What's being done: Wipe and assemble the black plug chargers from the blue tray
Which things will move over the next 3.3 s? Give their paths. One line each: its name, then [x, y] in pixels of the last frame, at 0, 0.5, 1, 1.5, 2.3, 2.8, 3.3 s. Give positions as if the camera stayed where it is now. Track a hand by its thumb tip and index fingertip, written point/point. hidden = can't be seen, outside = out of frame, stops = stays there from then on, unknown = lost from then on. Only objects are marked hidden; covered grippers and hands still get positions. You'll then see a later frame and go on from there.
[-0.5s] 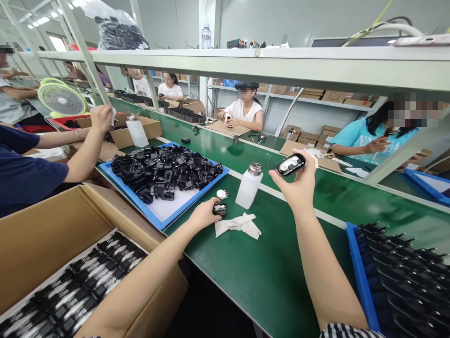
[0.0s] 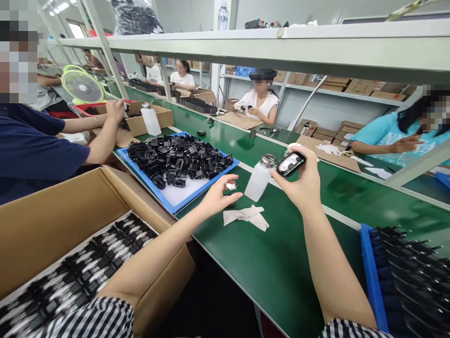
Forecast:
black plug charger: [290, 163] [253, 179] [246, 194] [238, 202] hidden hidden [213, 207]
black plug charger: [229, 200] [229, 201] [229, 203] [217, 201] [219, 203] hidden hidden
small white wiping cloth: [291, 148] [270, 169] [256, 184] [247, 195] hidden hidden [216, 195]
left hand: [241, 194]/[239, 176] [262, 178]/[257, 164] [224, 194]/[216, 199] [218, 207]/[218, 198] [220, 213]/[214, 205] unknown
right hand: [274, 169]/[289, 147] [250, 184]/[251, 163] [237, 199]/[246, 187] [236, 210]/[238, 202] unknown

